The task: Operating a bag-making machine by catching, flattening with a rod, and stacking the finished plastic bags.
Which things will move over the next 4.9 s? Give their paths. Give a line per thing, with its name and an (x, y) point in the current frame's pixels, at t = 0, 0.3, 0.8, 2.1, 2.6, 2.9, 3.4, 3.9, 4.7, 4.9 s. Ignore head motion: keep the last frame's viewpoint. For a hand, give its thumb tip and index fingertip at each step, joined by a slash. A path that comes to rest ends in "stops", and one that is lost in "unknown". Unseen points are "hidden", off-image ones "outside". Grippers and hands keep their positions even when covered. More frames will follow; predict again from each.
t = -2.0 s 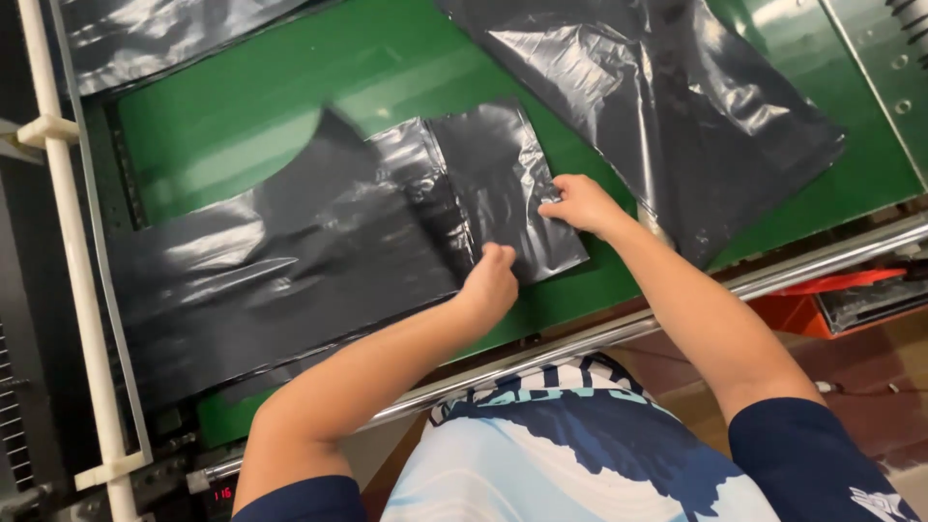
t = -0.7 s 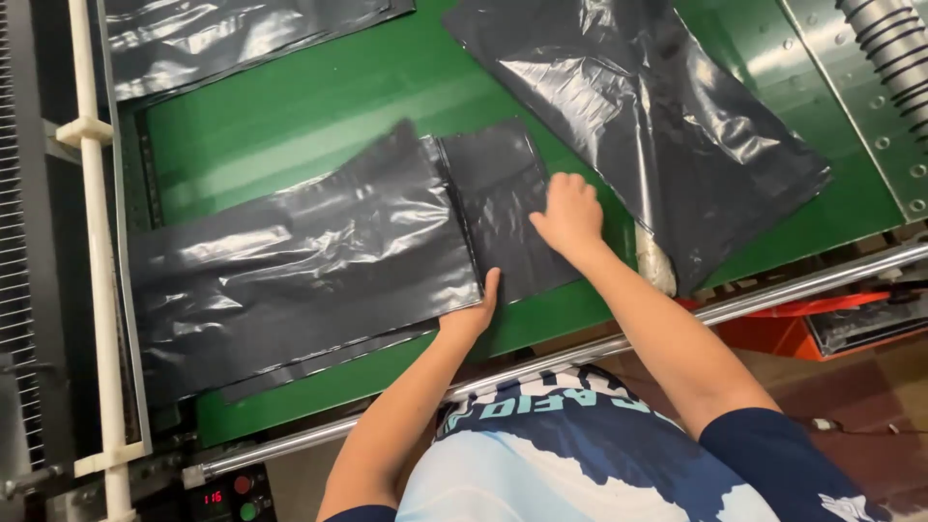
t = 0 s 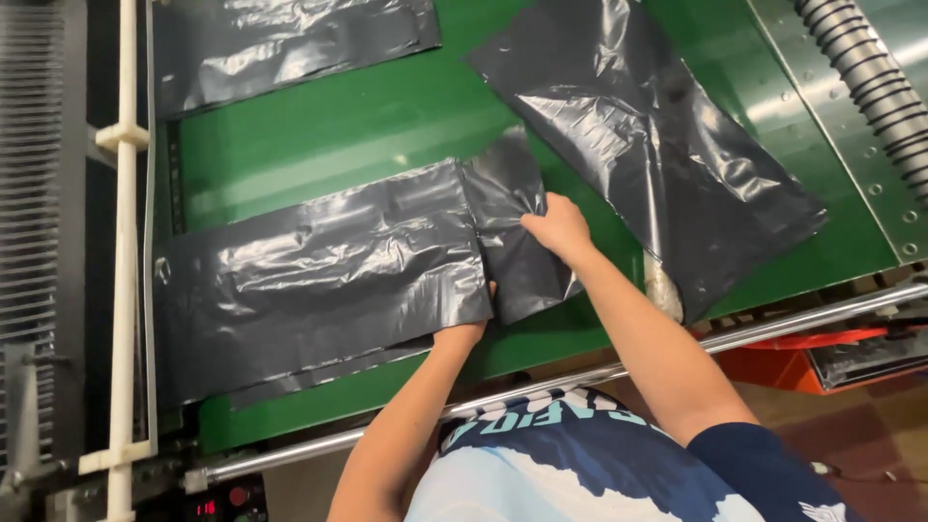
bunch of black plastic bags: (508, 239) (504, 235) (508, 235) hidden hidden hidden (680, 127) (634, 156) (629, 148) (635, 144)
left hand: (497, 278)/(463, 282) (473, 287)/(443, 292) (432, 308)/(407, 308) (426, 324)/(404, 319) (475, 379)/(476, 374) (602, 196)/(658, 222) (512, 43)/(566, 44) (523, 63)/(514, 83) (528, 108)/(498, 95) (537, 103)/(507, 70)
right hand: (525, 222)/(531, 218) (520, 214)/(519, 201) (529, 192)/(532, 203) unknown

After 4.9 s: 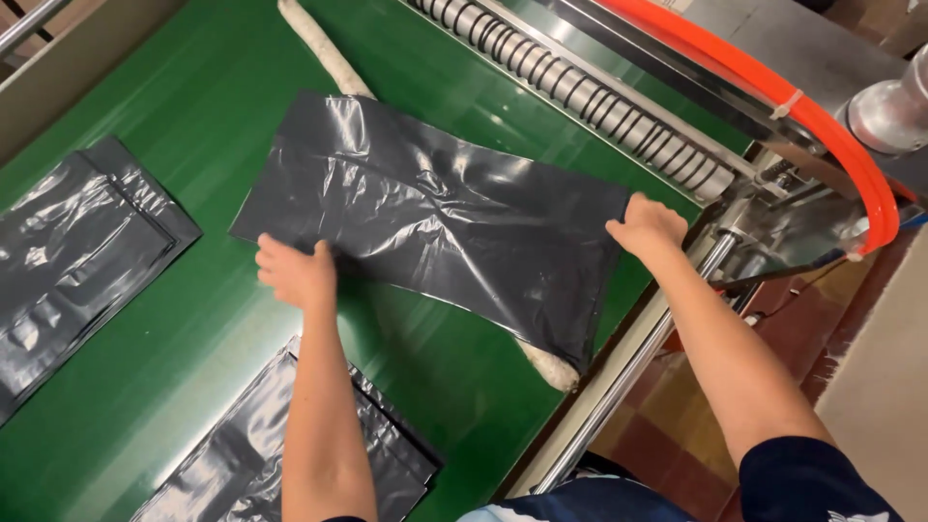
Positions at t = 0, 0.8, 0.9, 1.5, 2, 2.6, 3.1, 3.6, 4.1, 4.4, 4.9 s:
left hand: (325, 246)/(273, 237) (560, 340)/(562, 340) (570, 353)/(571, 351) outside outside outside outside outside outside outside outside
right hand: (609, 226)/(629, 224) (615, 202)/(620, 203) (620, 201)/(621, 195) (437, 386)/(426, 372) (431, 486)/(411, 456) (361, 494)/(340, 474) outside/(281, 494) outside outside/(268, 471) outside/(236, 508) outside

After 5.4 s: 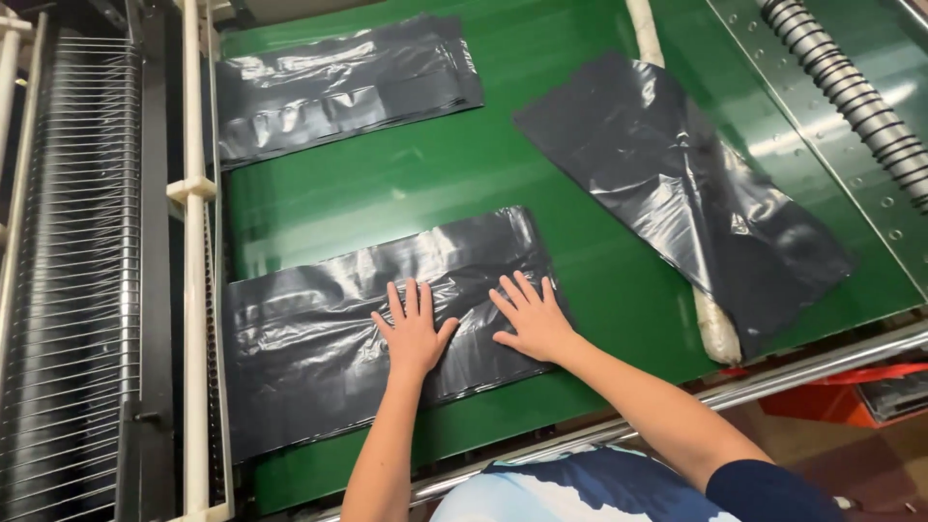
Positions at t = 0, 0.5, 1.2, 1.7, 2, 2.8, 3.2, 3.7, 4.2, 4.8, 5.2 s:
long white wrapped rod: (716, 326) (716, 326) (688, 15) (686, 290) (705, 282) (669, 94) (627, 32) (497, 193) (335, 242) (437, 228) (324, 265)
bunch of black plastic bags: (686, 196) (686, 196) (681, 188) (653, 198) (642, 195) (688, 208) (718, 209) stops
left hand: (456, 321)/(426, 288) (413, 328)/(378, 290) (715, 326)/(736, 324) (692, 318)/(723, 319) (726, 303)/(736, 307) (682, 208)/(691, 195) (658, 208)/(664, 205) (550, 370)/(570, 357) (328, 356)/(316, 333) (401, 340)/(370, 311) (308, 353)/(270, 328)
right hand: (494, 338)/(491, 293) (560, 289)/(585, 283) (660, 256)/(658, 212) (748, 205)/(782, 181) (736, 232)/(764, 223) (793, 250)/(812, 230) (732, 185)/(742, 166) (521, 280)/(525, 222) (405, 350)/(394, 300) (473, 330)/(475, 272) (403, 390)/(387, 327)

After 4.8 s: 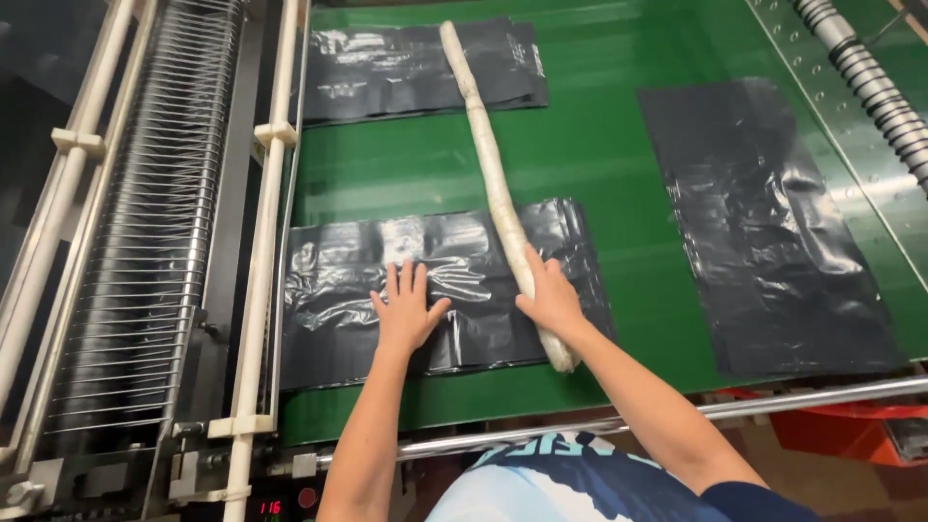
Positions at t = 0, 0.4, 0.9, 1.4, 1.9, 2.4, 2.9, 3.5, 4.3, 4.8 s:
long white wrapped rod: (500, 200) (405, 205) (520, 207) (432, 170) (448, 200) (474, 205) (385, 211) (499, 218) (453, 209) (495, 209)
left hand: (448, 299)/(422, 269) (379, 281)/(348, 253) (445, 305)/(421, 276) (395, 277)/(364, 252) (415, 292)/(392, 267) (423, 288)/(399, 265) (387, 286)/(365, 263) (425, 303)/(397, 281) (408, 292)/(386, 267) (425, 301)/(397, 278)
right hand: (518, 301)/(528, 247) (456, 334)/(451, 272) (523, 300)/(531, 254) (480, 325)/(479, 269) (488, 313)/(487, 266) (496, 317)/(496, 265) (454, 347)/(446, 294) (508, 315)/(514, 266) (492, 322)/(491, 272) (510, 312)/(513, 264)

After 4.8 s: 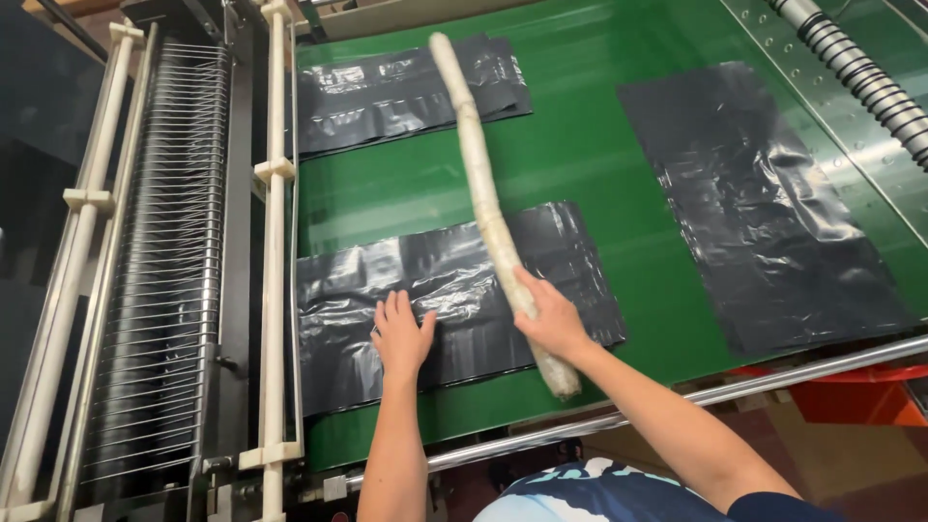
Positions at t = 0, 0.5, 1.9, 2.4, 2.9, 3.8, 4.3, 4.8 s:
long white wrapped rod: (490, 218) (367, 234) (467, 225) (442, 226) (406, 232) (384, 238) (484, 227) (445, 227)
left hand: (433, 315)/(403, 295) (394, 302)/(358, 281) (427, 316)/(403, 294) (419, 307)/(389, 282) (413, 306)/(401, 294) (401, 300)/(382, 284) (449, 328)/(424, 301) (463, 304)/(451, 282)
right hand: (517, 316)/(514, 269) (459, 361)/(444, 304) (505, 320)/(502, 271) (490, 339)/(483, 283) (478, 350)/(465, 299) (459, 362)/(446, 309) (518, 322)/(514, 277) (474, 355)/(476, 300)

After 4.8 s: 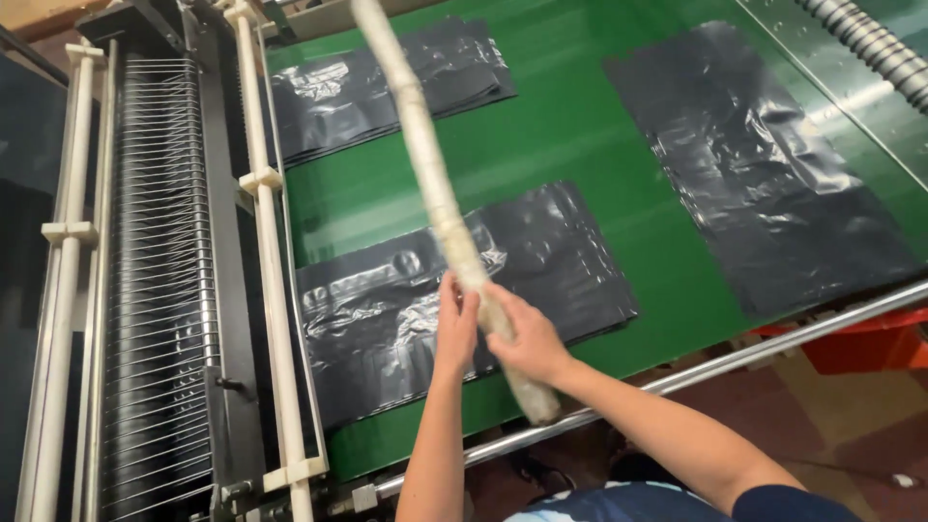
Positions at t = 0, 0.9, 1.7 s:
long white wrapped rod: (445, 215) (471, 212) (364, 210)
left hand: (473, 290)/(458, 270) (500, 271)/(467, 246) (425, 290)/(368, 272)
right hand: (490, 341)/(485, 285) (592, 294)/(593, 267) (619, 333)/(611, 318)

